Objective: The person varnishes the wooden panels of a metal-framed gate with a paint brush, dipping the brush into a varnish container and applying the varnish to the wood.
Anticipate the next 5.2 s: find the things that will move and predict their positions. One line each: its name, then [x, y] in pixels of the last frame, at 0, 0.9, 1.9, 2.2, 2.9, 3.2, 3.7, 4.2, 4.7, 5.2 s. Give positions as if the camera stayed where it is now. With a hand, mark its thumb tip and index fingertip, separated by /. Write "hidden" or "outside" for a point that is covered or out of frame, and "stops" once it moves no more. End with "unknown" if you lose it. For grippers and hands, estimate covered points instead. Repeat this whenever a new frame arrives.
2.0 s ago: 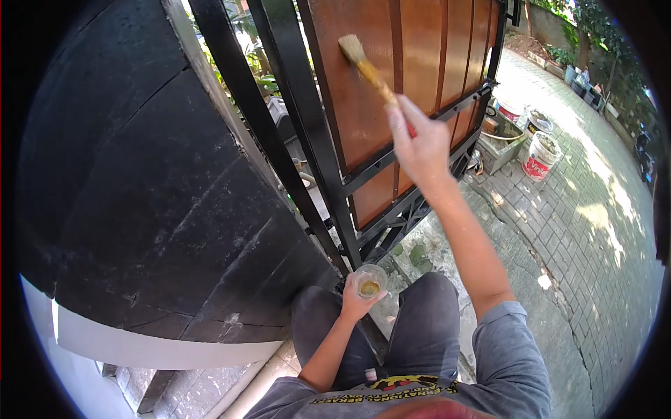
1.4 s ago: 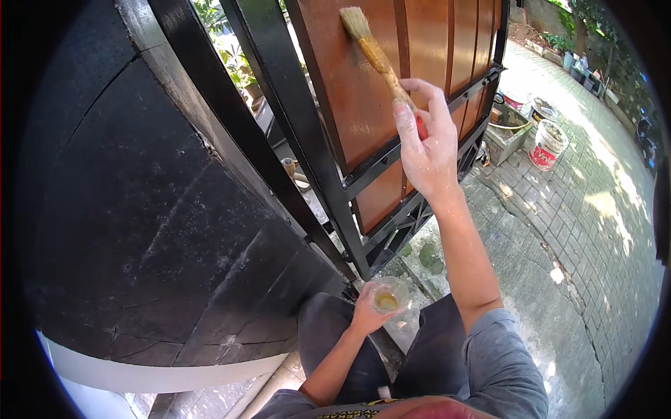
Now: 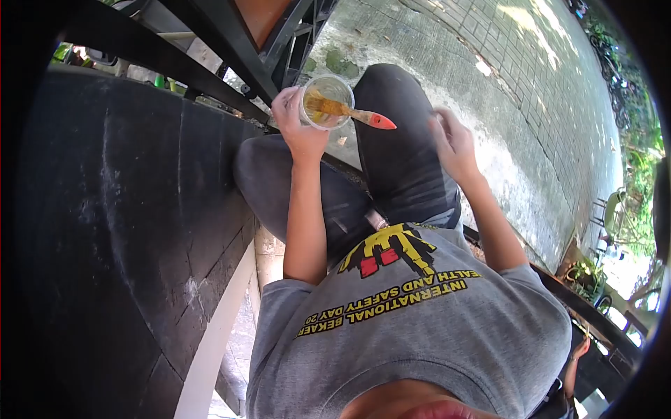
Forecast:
paint brush with red-tipped wooden handle: [349, 112] [349, 112] [369, 70] [381, 4] [291, 74] [274, 96] [271, 94] [260, 113] [266, 103] [302, 55]
clear plastic varnish cup: [326, 103] [324, 116] [323, 73] [304, 56] [273, 99] [261, 111] [254, 114] [233, 122] [240, 115] [260, 97]
left hand: [336, 112]/[306, 88] [336, 125]/[310, 99] [352, 82]/[315, 63] [339, 61]/[295, 44] [298, 91]/[261, 82] [286, 99]/[251, 96] [274, 105]/[234, 101] [258, 111]/[216, 113] [262, 104]/[219, 107] [282, 96]/[237, 92]
right hand: [428, 122]/[433, 117] [429, 221]/[442, 189] [373, 91]/[366, 69] [374, 10]/outside [299, 81]/[300, 63] [278, 100]/[277, 85] [276, 103]/[270, 85] [275, 124]/[261, 104] [264, 82]/[273, 90] [301, 37]/[313, 40]

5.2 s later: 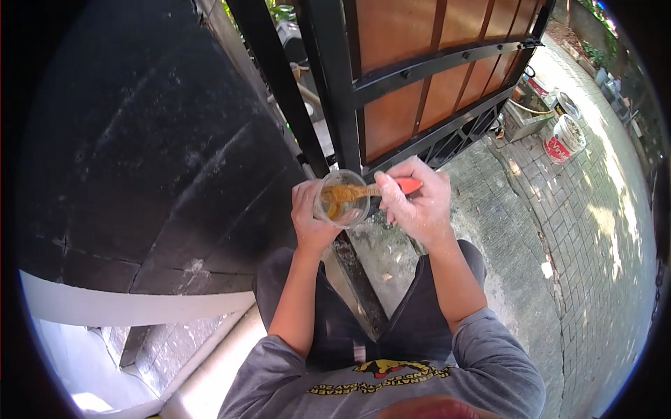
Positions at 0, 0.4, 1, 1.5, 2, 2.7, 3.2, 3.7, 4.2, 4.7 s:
paint brush with red-tipped wooden handle: [370, 191] [435, 130] [441, 28] [448, 33] [460, 33] [403, 37] [454, 21] [436, 79] [416, 71] [424, 93]
clear plastic varnish cup: [341, 199] [324, 196] [320, 207] [318, 206] [317, 207] [320, 208] [321, 216] [333, 216] [335, 206] [349, 205]
left hand: [355, 209]/[329, 184] [343, 210]/[318, 181] [338, 221]/[316, 190] [336, 221]/[313, 189] [336, 219]/[314, 190] [337, 220]/[315, 192] [341, 228]/[316, 198] [354, 223]/[332, 196] [356, 214]/[335, 192] [362, 216]/[347, 192]
right hand: [380, 177]/[387, 184] [482, 139]/[471, 126] [478, 66]/[475, 62] [473, 68]/[459, 46] [482, 65]/[469, 46] [437, 65]/[418, 45] [482, 53]/[462, 32] [469, 104]/[453, 89] [425, 101]/[429, 73] [443, 108]/[436, 98]

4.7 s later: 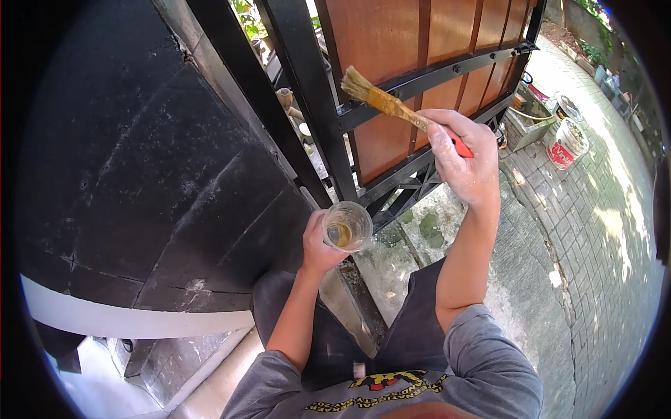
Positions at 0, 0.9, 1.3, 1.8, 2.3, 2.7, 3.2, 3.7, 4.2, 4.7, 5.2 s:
paint brush with red-tipped wooden handle: [407, 114] [410, 112] [433, 97] [415, 105] [413, 102] [423, 97] [415, 104] [459, 79] [435, 85] [423, 80] [457, 17]
left hand: [358, 238]/[342, 214] [353, 235]/[335, 211] [350, 234]/[331, 211] [352, 235]/[334, 211] [354, 235]/[336, 211] [352, 234]/[333, 211] [354, 236]/[336, 212] [353, 236]/[332, 211] stops
right hand: [427, 128]/[421, 118] [438, 122]/[425, 118] [467, 102]/[456, 85] [460, 109]/[437, 105] [417, 117]/[413, 108] [447, 100]/[437, 95] [437, 108]/[423, 105] [500, 105]/[482, 95] [464, 87]/[448, 83] [444, 92]/[436, 86] [490, 24]/[471, 15]

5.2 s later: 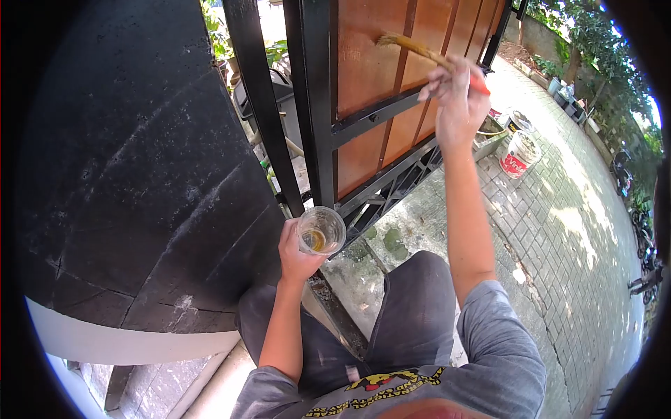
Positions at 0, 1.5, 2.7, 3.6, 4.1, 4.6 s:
paint brush with red-tipped wooden handle: [436, 59] [417, 98] [383, 119] [374, 114] [375, 108] [362, 95]
right hand: [461, 65]/[446, 57] [431, 89]/[424, 93] [391, 143]/[390, 120] [385, 132]/[380, 109] [389, 119]/[381, 102] [375, 104]/[371, 91]

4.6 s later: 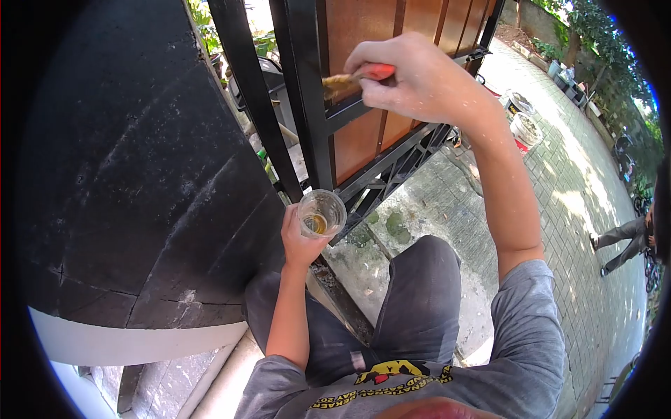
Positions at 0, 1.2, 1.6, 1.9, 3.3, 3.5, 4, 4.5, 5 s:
paint brush with red-tipped wooden handle: [353, 78] [419, 67] [416, 80] [400, 90] [396, 94] [404, 92] [406, 88] [410, 90] [393, 96]
clear plastic varnish cup: [321, 215] [328, 220] [323, 219] [328, 221] [341, 220] stops
left hand: [335, 225]/[315, 205] [338, 231]/[321, 209] [335, 230]/[319, 210] [338, 234]/[323, 210] [349, 232]/[335, 210] stops
right hand: [367, 86]/[362, 73] [443, 92]/[432, 76] [431, 97]/[422, 88] [416, 105]/[405, 97] [417, 111]/[405, 101] [423, 108]/[408, 98] [424, 107]/[410, 98] [421, 111]/[412, 98] [401, 119]/[403, 104]

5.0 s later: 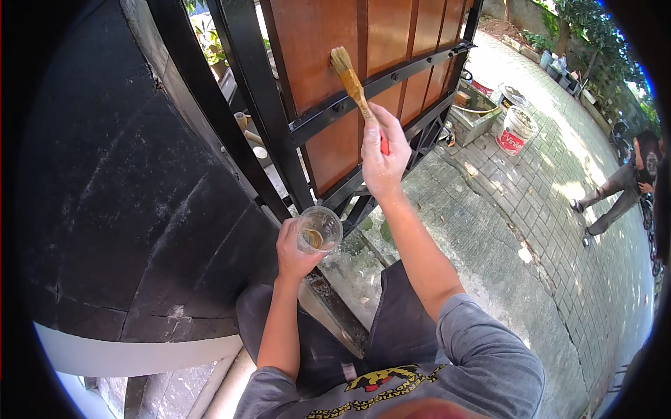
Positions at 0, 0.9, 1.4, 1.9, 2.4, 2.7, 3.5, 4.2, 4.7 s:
paint brush with red-tipped wooden handle: [361, 100] [352, 101] [356, 99] [365, 88] [348, 102] [346, 104] [365, 101] [363, 94] [361, 89]
right hand: [370, 123]/[372, 107] [353, 132]/[362, 110] [357, 125]/[366, 106] [366, 115]/[373, 98] [347, 131]/[358, 108] [343, 134]/[355, 113] [370, 124]/[374, 107] [366, 115]/[362, 134] [369, 117]/[364, 126]

